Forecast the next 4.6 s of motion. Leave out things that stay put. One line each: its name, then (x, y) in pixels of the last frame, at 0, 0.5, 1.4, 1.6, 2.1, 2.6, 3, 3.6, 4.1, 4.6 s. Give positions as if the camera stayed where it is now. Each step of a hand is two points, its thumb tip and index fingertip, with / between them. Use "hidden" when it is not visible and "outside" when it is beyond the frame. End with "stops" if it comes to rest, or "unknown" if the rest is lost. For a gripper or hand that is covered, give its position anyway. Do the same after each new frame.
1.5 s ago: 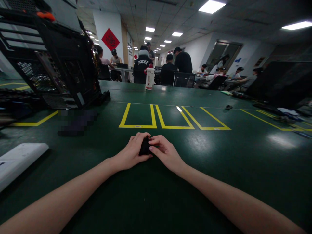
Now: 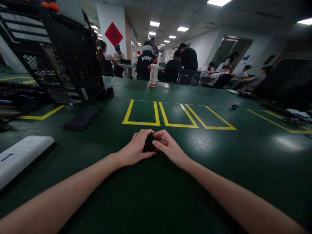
right hand: (154, 143)/(153, 137) (155, 145)/(155, 138) (154, 144)/(153, 137) (154, 144)/(153, 137) (155, 144)/(154, 137) (155, 145)/(155, 139) (155, 149)/(154, 138) (154, 149)/(154, 138) (155, 146)/(153, 136) (155, 145)/(154, 136)

